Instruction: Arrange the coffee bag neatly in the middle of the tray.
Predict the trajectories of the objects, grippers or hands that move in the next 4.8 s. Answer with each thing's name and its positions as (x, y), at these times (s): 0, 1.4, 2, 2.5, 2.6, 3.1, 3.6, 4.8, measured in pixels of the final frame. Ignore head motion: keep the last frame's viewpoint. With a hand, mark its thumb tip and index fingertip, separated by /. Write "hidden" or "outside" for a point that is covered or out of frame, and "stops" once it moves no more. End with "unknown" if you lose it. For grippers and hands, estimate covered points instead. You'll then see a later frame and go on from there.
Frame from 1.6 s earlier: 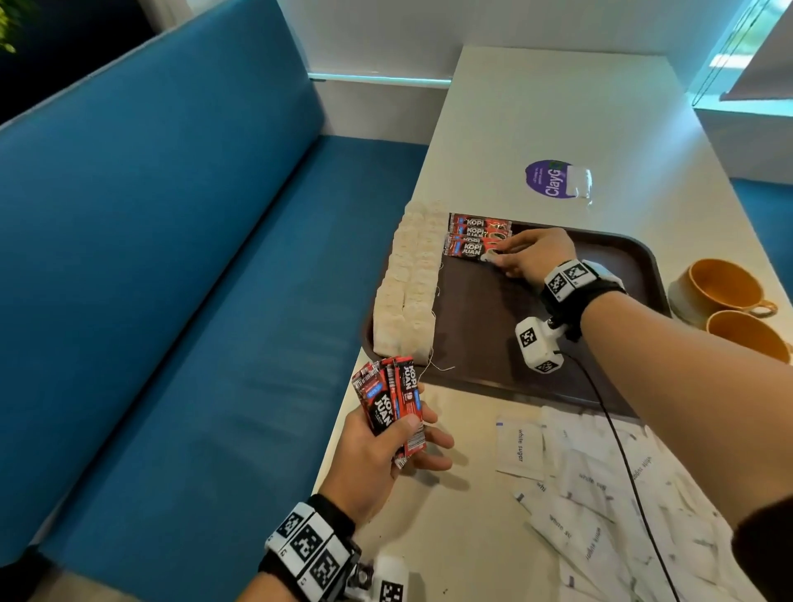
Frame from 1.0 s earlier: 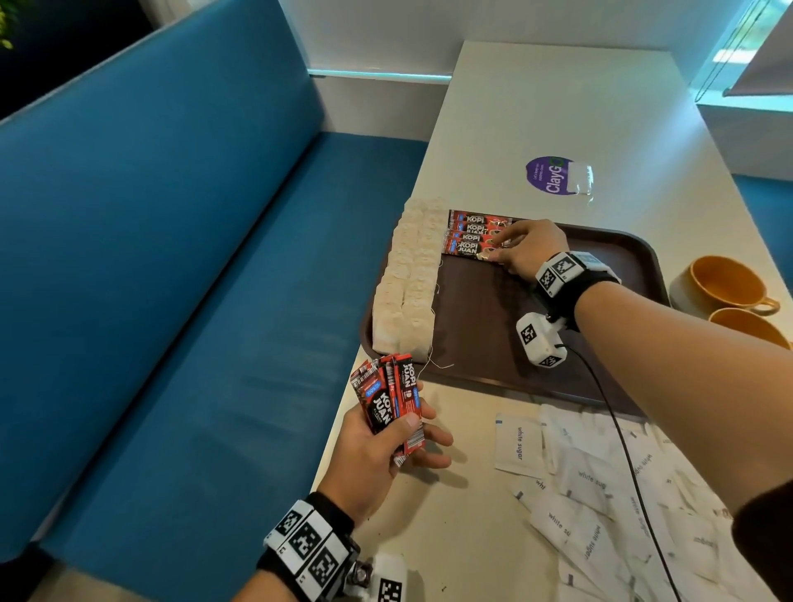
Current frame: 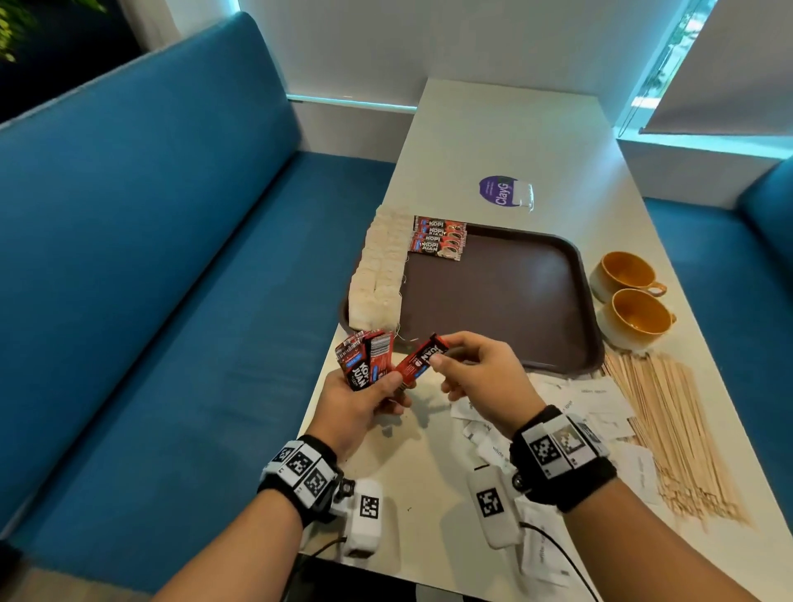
red and black coffee sachet: (420, 360) (413, 371) (438, 291) (436, 249) stops
left hand: (398, 374)/(401, 373) (390, 374)/(387, 367) (382, 368)/(387, 352) (381, 368)/(392, 354) (383, 368)/(393, 353) (383, 368)/(394, 354) (381, 368)/(391, 353) (397, 375)/(402, 367)
right hand: (434, 358)/(432, 346) (434, 369)/(443, 354) (461, 307)/(465, 293) (455, 252)/(456, 244) (451, 255)/(455, 247) (439, 260)/(447, 251) (440, 266)/(446, 250) (419, 368)/(420, 348)

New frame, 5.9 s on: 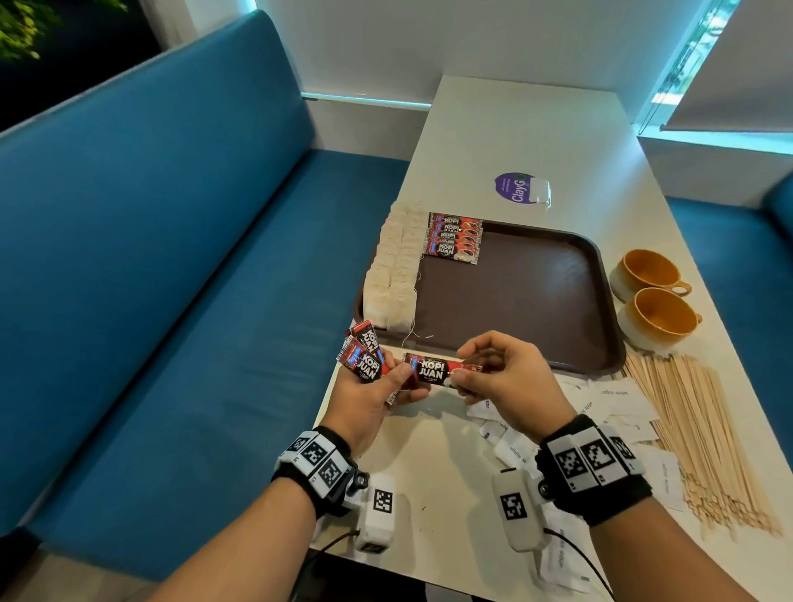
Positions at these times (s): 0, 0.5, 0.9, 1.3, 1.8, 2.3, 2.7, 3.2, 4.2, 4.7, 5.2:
bunch of red coffee sachets: (364, 356) (368, 353) (376, 354) (376, 354) (376, 354) (380, 350) (388, 351) (381, 357) (379, 350) stops
red and black coffee sachet: (440, 370) (452, 337) (465, 252) (451, 256) stops
red and black coffee sachet: hidden hidden hidden hidden hidden hidden (400, 349) (431, 349) (462, 266) (449, 261) (449, 264)
left hand: (409, 371)/(395, 369) (415, 363)/(401, 361) (401, 373)/(403, 354) (400, 371)/(403, 353) (401, 372)/(405, 354) (407, 368)/(412, 352) (417, 380)/(421, 367) (400, 352)/(410, 361) (400, 364)/(406, 351) (400, 373)/(406, 353) (401, 375)/(407, 353)
right hand: (456, 379)/(463, 362) (481, 344)/(483, 332) (489, 262)/(489, 252) (465, 264)/(467, 255) (462, 265)/(466, 256) (463, 246)/(463, 239) (422, 357)/(426, 342) (455, 352)/(451, 350) (487, 275)/(489, 263) (461, 267)/(466, 259) (464, 268)/(471, 260)

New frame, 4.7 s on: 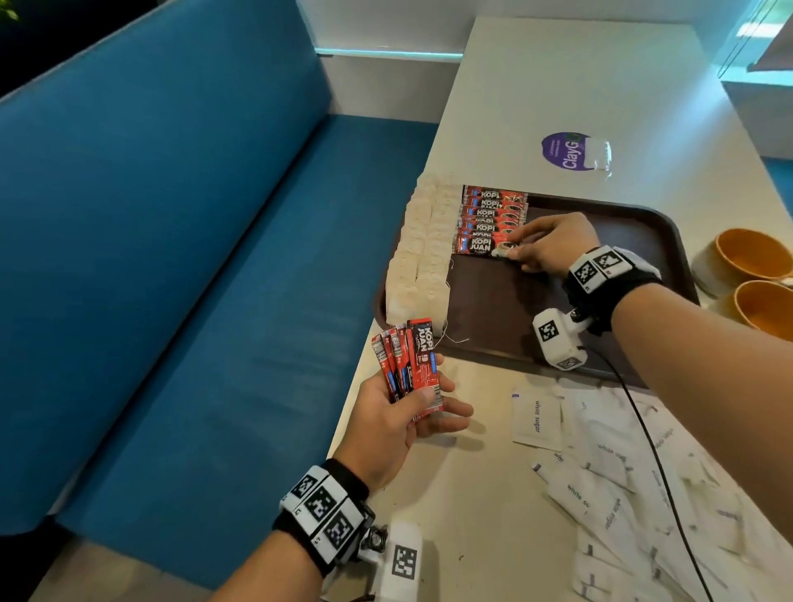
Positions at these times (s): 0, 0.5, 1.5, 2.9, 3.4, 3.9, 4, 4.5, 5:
red and black coffee sachet: hidden hidden (478, 400) (479, 384) (520, 282) (487, 256) stops
left hand: (430, 388)/(437, 364) (431, 393)/(439, 364) (443, 386)/(444, 381) (446, 393)/(445, 388) (422, 386)/(433, 356) (419, 384)/(442, 368) (419, 384)/(444, 373) (422, 385)/(435, 362) (426, 386)/(445, 373)
right hand: (503, 253)/(508, 243) (507, 255)/(515, 245) (501, 403)/(498, 387) (511, 390)/(534, 372) (555, 301)/(562, 278) (509, 261)/(512, 249) (501, 265)/(509, 254) (502, 270)/(511, 263) (506, 252)/(508, 248)

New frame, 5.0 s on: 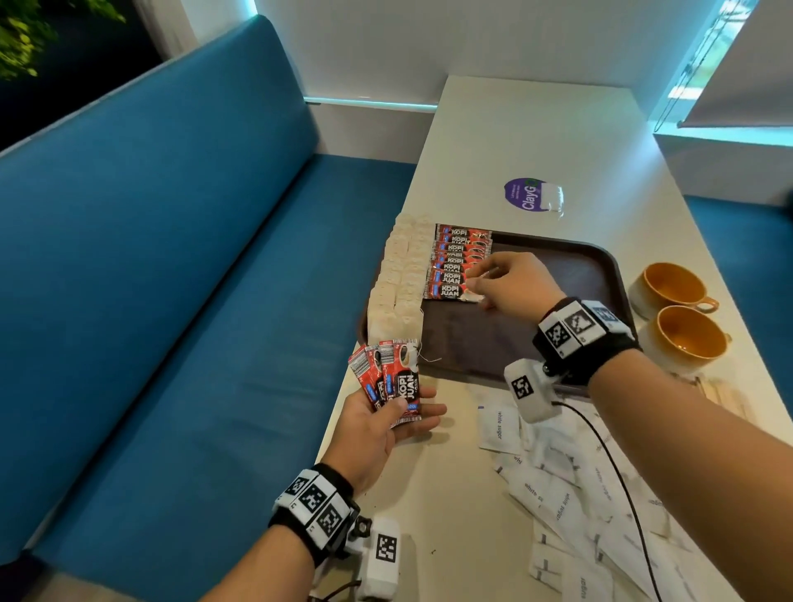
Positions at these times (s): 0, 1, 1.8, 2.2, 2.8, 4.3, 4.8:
bunch of red coffee sachets: (388, 375) (375, 378) (379, 374) (380, 374) (379, 374) (425, 444) (452, 486)
red and black coffee sachet: hidden (455, 399) (456, 301) stops
red and black coffee sachet: hidden hidden hidden hidden hidden (516, 501) (547, 494)
left hand: (403, 400)/(420, 388) (416, 402)/(412, 394) (401, 407)/(406, 373) (400, 408)/(407, 373) (404, 406)/(407, 372) (467, 476)/(478, 474) (504, 496)/(501, 490)
right hand: (470, 282)/(471, 279) (487, 412)/(491, 411) (483, 311)/(477, 299) (473, 311)/(471, 301) (463, 314)/(467, 292) (503, 534)/(502, 517) (543, 470)/(536, 453)

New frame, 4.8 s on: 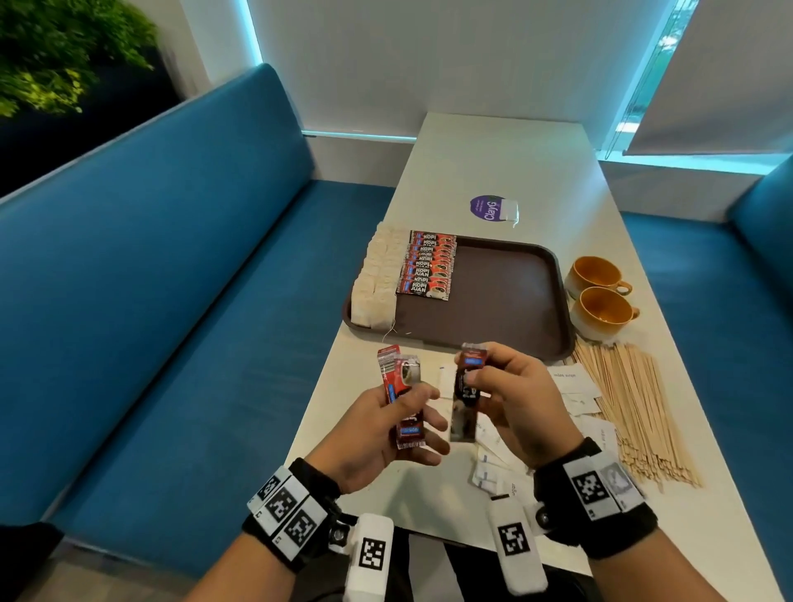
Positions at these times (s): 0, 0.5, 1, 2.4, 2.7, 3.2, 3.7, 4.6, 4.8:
bunch of red coffee sachets: (403, 391) (379, 368) (378, 342) (364, 348) (370, 350) hidden hidden hidden hidden
red and black coffee sachet: (467, 392) (441, 383) (446, 349) (423, 297) stops
red and black coffee sachet: hidden hidden hidden hidden (381, 354) (407, 371) (435, 302) (423, 307) (424, 307)
left hand: (435, 388)/(440, 399) (418, 399)/(418, 393) (400, 348)/(403, 348) (364, 363)/(379, 354) (375, 367)/(381, 363) (382, 366)/(375, 363) (359, 363)/(376, 357) stops
right hand: (466, 379)/(459, 363) (460, 394)/(471, 379) (472, 351)/(471, 339) (431, 287)/(437, 280) (404, 319)/(404, 304) (417, 378)/(423, 363) (451, 302)/(452, 298) (432, 312)/(444, 302) (432, 309)/(444, 301)

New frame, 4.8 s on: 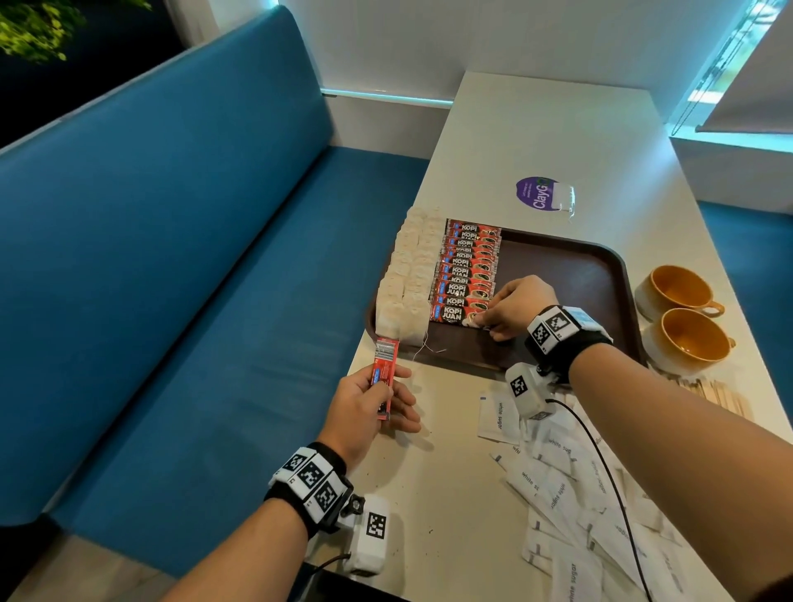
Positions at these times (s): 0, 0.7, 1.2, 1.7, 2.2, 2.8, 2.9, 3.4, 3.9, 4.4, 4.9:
red and black coffee sachet: (384, 375) (422, 389) (473, 442) (463, 406) (467, 321) (460, 327) stops
left hand: (387, 388)/(406, 379) (405, 416)/(390, 404) (442, 442)/(440, 425) (431, 406)/(415, 389) (449, 363)/(450, 341) (467, 375)/(444, 328) (468, 375)/(443, 329) (464, 377)/(441, 328) stops
right hand: (473, 323)/(488, 312) (449, 372)/(452, 374) (481, 430)/(482, 417) (496, 409)/(499, 406) (492, 322)/(496, 324) (476, 326)/(492, 319) (476, 325)/(493, 318) (486, 310)/(492, 294) (474, 282)/(496, 273) (478, 280)/(492, 264) (487, 263)/(499, 254)

